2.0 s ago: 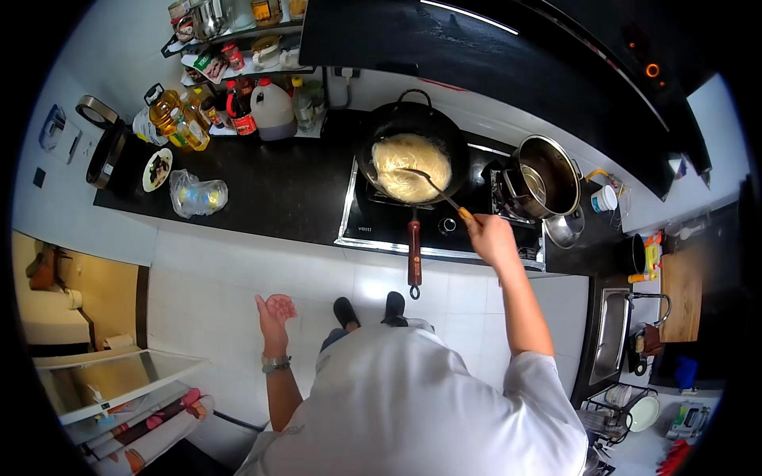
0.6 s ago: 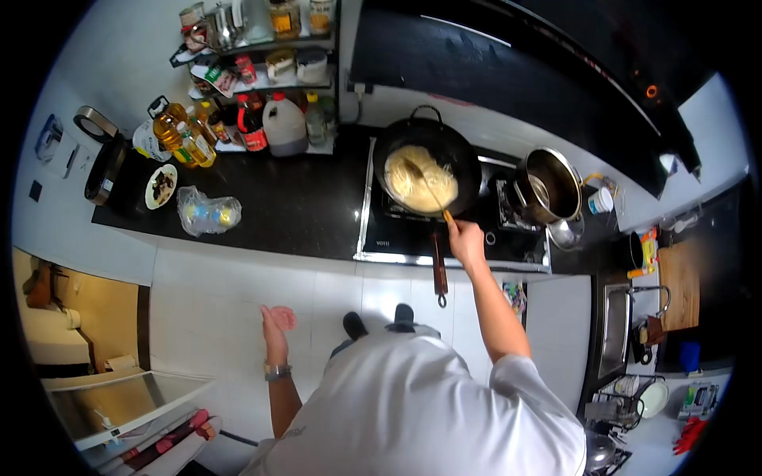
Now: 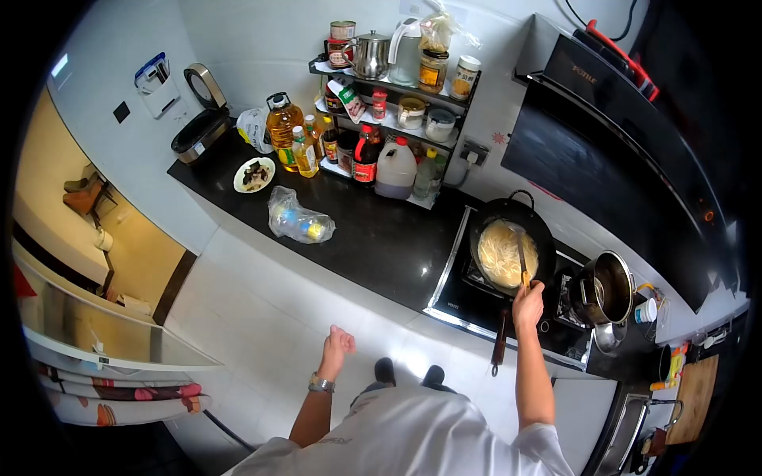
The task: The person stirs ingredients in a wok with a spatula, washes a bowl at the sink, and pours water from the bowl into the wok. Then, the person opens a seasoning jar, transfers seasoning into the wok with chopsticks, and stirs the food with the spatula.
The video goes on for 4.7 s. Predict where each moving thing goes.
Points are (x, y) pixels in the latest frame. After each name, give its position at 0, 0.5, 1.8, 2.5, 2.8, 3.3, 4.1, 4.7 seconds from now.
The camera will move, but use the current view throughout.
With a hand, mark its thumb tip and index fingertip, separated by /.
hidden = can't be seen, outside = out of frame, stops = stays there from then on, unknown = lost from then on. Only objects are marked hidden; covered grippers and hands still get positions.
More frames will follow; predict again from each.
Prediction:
metal spatula with wooden handle: (522, 259) (508, 275) (516, 292) stops
left hand: (330, 324)/(347, 343) (316, 336)/(329, 358) (601, 438)/(597, 433) (636, 406)/(635, 403) (640, 382)/(638, 382) (633, 379)/(634, 373) (637, 387)/(639, 386) (647, 396)/(646, 394)
right hand: (523, 287)/(534, 284) (512, 301)/(524, 300) unknown

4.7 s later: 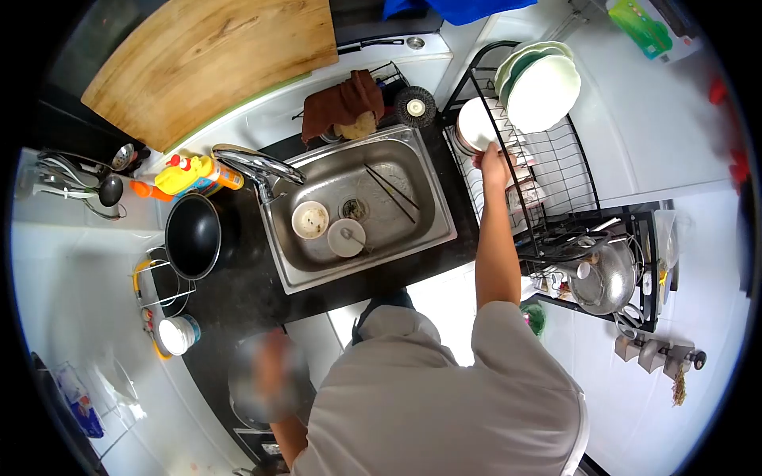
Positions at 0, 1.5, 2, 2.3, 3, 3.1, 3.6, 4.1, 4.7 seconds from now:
white ceramic bowl: (480, 124) (324, 193) (330, 193) (332, 195) (320, 211) (314, 224) (279, 358) outside outside
left hand: (284, 345)/(277, 332) (281, 209)/(287, 195) (282, 210)/(286, 195) (281, 210)/(286, 196) (283, 211)/(273, 199) (280, 238)/(269, 225) (303, 439)/(316, 431) (495, 429)/(496, 422) (517, 406)/(518, 399)
right hand: (491, 143)/(481, 151) (340, 202)/(340, 213) (344, 201)/(343, 211) (347, 203)/(346, 213) (340, 216)/(342, 227) (333, 228)/(336, 237) (284, 352)/(295, 353) outside outside

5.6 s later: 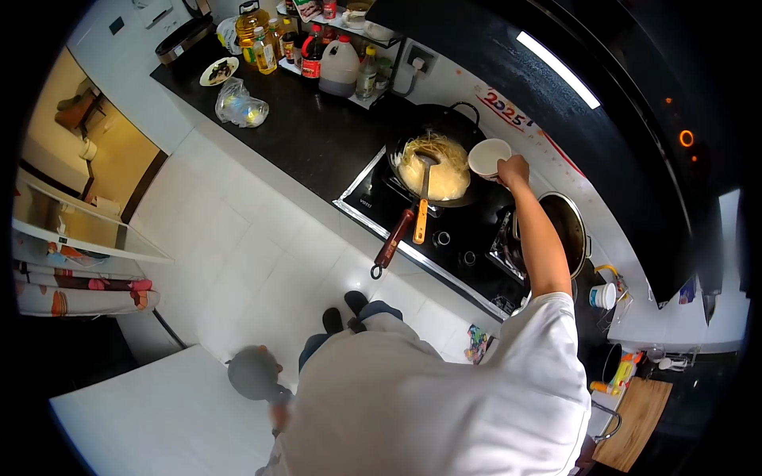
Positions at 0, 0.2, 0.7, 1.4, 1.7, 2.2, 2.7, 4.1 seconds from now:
white ceramic bowl: (489, 158) (480, 168) (467, 146) (527, 188) (553, 306) (559, 395) (574, 368) (576, 365)
left hand: (291, 396)/(283, 390) (268, 386)/(267, 383) (280, 395)/(275, 391) (274, 381)/(268, 377) (268, 367)/(262, 361) (345, 339)/(347, 336) (430, 376)/(430, 363) (579, 429)/(578, 428)
right hand: (504, 161)/(503, 168) (493, 170)/(495, 180) (480, 150)/(479, 162) (535, 210)/(523, 211) (553, 331)/(542, 329) (552, 405)/(546, 403) (568, 375)/(563, 373) (574, 416)/(581, 415)

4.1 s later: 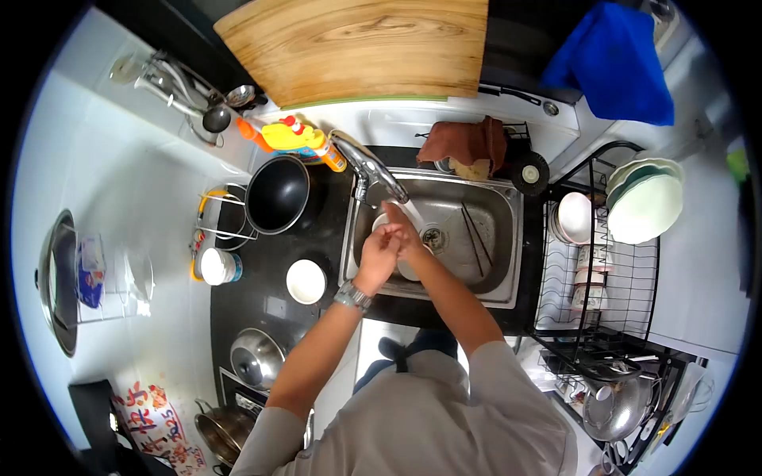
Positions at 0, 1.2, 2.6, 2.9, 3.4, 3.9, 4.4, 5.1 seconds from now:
left hand: (399, 235)/(401, 229) (431, 205)/(438, 208) (406, 212)/(407, 221) (436, 229)/(428, 231) (419, 246)/(414, 238) (329, 433)/(329, 434) outside outside
right hand: (387, 221)/(382, 201) (427, 220)/(434, 211) (456, 222)/(447, 225) (452, 225)/(445, 228) (450, 210)/(452, 206) (362, 287)/(362, 286) outside outside

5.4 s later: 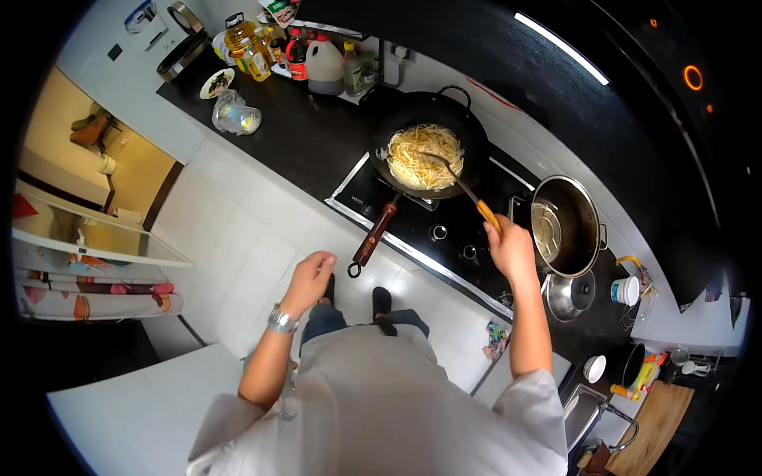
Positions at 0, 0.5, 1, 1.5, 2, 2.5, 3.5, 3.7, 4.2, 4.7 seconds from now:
metal spatula with wooden handle: (463, 186) (414, 182) (463, 166) (421, 159) (437, 193) (436, 194) (451, 168) (423, 165) (420, 188) (459, 170)
left hand: (332, 260)/(333, 259) (383, 251)/(377, 250) (383, 253)/(375, 255) (381, 252)/(372, 255) (381, 251)/(381, 251) (380, 250)/(376, 255) (379, 248)/(370, 257) stops
right hand: (488, 223)/(494, 219) (424, 211)/(433, 213) (459, 194)/(465, 200) (419, 186)/(426, 191) (452, 232)/(461, 231) (443, 220)/(453, 221) (445, 192)/(451, 195) (423, 196)/(429, 198) (441, 229)/(438, 231) (461, 210)/(466, 210)

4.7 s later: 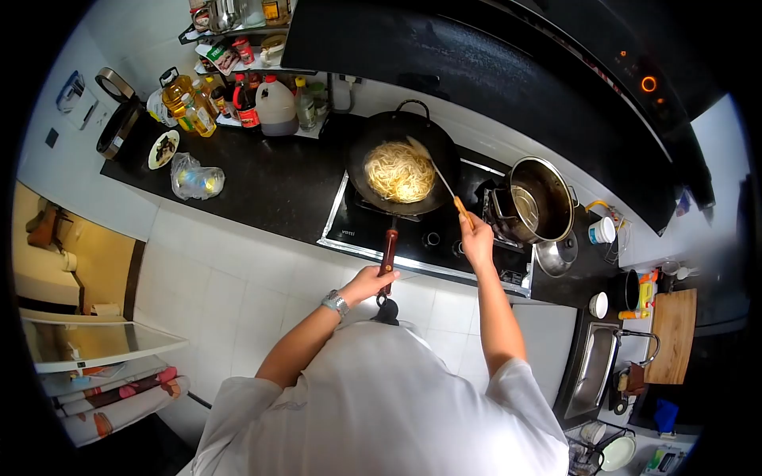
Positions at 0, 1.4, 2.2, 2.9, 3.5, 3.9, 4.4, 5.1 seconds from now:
metal spatula with wooden handle: (443, 180) (428, 202) (402, 200) (446, 190) (403, 200) (406, 206) (442, 181) (436, 196)
right hand: (461, 217)/(462, 215) (449, 232)/(451, 229) (427, 237)/(427, 234) (454, 223)/(454, 222) (427, 238)/(427, 236) (432, 240)/(431, 241) (447, 211)/(448, 209) (465, 231)/(466, 229)

